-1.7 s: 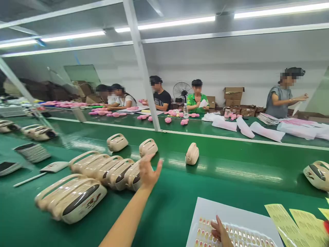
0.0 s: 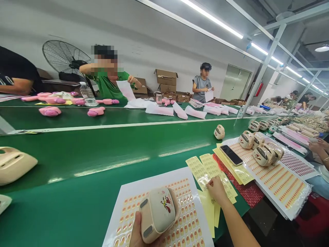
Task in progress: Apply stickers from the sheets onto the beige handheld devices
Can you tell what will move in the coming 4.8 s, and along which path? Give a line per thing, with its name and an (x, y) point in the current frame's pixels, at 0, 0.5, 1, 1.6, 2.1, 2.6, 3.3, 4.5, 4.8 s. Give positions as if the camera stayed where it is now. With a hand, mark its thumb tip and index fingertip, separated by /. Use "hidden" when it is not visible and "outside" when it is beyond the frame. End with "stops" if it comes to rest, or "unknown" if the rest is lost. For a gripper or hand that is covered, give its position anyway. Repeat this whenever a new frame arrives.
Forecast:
beige handheld device: (158, 214) (159, 212) (160, 213) (150, 212) (45, 209) (2, 202) (5, 203) stops
beige handheld device: (14, 165) (14, 165) (14, 165) (14, 165) (14, 165) (14, 165) (97, 155) (152, 220) (154, 217)
yellow sticker sheet: (200, 175) (200, 175) (200, 175) (200, 175) (200, 175) (200, 175) (200, 175) (197, 179) (190, 182)
left hand: (140, 209)/(151, 202) (150, 208)/(148, 197) (153, 210)/(147, 196) (141, 234)/(145, 202) (39, 208)/(41, 212) (4, 192)/outside (106, 158)/(109, 149) (138, 214)/(148, 204) (137, 214)/(146, 202)
right hand: (207, 184)/(209, 186) (201, 183)/(204, 189) (167, 204)/(172, 207) (159, 232)/(172, 184) (150, 218)/(150, 189) (160, 206)/(162, 184) (160, 194)/(167, 178) (204, 175)/(205, 177) (198, 176)/(200, 179)

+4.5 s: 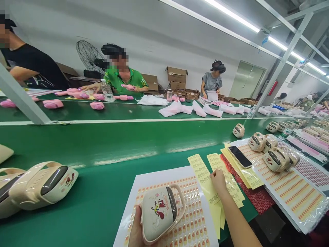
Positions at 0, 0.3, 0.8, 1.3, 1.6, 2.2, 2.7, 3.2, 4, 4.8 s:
beige handheld device: (160, 213) (163, 211) (157, 204) (161, 201) (164, 196) (162, 192) (162, 193) (165, 191) (166, 195) (116, 203)
yellow sticker sheet: (204, 178) (197, 181) (190, 187) (191, 190) (189, 189) (186, 195) (184, 195) (176, 206) stops
left hand: (149, 207)/(157, 198) (147, 206)/(156, 196) (141, 199)/(145, 189) (145, 195)/(150, 184) (150, 190)/(158, 182) (149, 184)/(160, 179) (148, 186)/(161, 180) (154, 185)/(158, 180) (159, 188)/(153, 181) (112, 187)/(103, 186)
right hand: (211, 174)/(212, 177) (205, 176)/(206, 179) (194, 173)/(196, 177) (196, 178)/(197, 181) (195, 178)/(196, 180) (189, 180)/(191, 183) (190, 182)/(191, 184) (188, 181)/(192, 185) (175, 187)/(177, 191) (158, 219)/(160, 183)

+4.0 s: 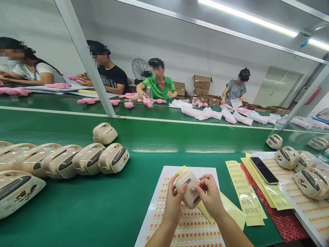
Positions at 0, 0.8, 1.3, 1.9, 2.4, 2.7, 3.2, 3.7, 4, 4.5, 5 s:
beige handheld device: (189, 189) (153, 184) (135, 156) (133, 157) stops
beige handheld device: (105, 134) (105, 134) (105, 134) (105, 134) (123, 128) (140, 138) (182, 164) (192, 202) (185, 198) (188, 193) (186, 193)
yellow sticker sheet: (200, 200) (200, 200) (196, 192) (195, 191) (193, 186) (193, 183) (201, 185) stops
left hand: (185, 181)/(178, 174) (152, 171)/(146, 168) (129, 149)/(124, 149) (122, 134)/(117, 131) (120, 129)/(116, 128) unknown
right hand: (197, 183)/(198, 188) (180, 208)/(185, 177) (205, 189)/(206, 191) (201, 192)/(203, 196) unknown

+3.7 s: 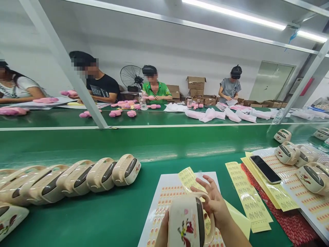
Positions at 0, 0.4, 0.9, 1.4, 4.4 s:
beige handheld device: (188, 221) (182, 215) (185, 211) (184, 209) (144, 170)
beige handheld device: (315, 178) (315, 178) (315, 178) (315, 178) (195, 210)
left hand: (166, 208)/(183, 201) (167, 198)/(176, 192) (179, 198)/(177, 189) (177, 195)/(175, 187) (189, 219)/(193, 197)
right hand: (205, 205)/(205, 176) (205, 190)/(206, 192) (194, 188)/(195, 192) (187, 204)/(189, 206) (206, 195)/(207, 187)

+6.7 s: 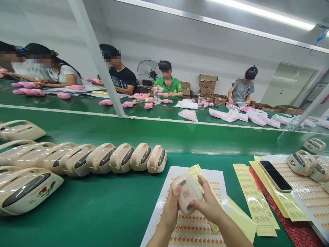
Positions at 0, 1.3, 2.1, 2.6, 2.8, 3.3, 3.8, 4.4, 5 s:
beige handheld device: (187, 193) hidden hidden hidden (106, 182) stops
beige handheld device: (302, 163) (302, 163) (299, 163) (224, 200) (205, 189) (209, 188) (212, 190) (214, 193) (209, 191)
right hand: (189, 201)/(196, 177) (244, 193)/(250, 177) (299, 153)/(303, 153) (233, 184)/(226, 177) (224, 189)/(223, 184) (224, 212)/(224, 213) (230, 201)/(232, 204) (215, 190)/(218, 193) (204, 213)/(217, 178)

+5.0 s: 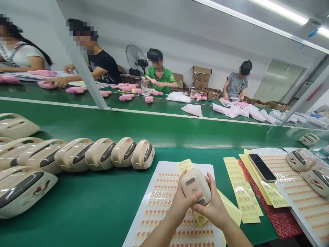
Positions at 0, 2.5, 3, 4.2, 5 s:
beige handheld device: (196, 187) (66, 187) stops
beige handheld device: (318, 182) (201, 199) (192, 185) (201, 189) (205, 191)
right hand: (192, 207)/(207, 173) (214, 187)/(214, 180) (205, 210)/(206, 210) (210, 195)/(215, 198) (205, 188)/(211, 190)

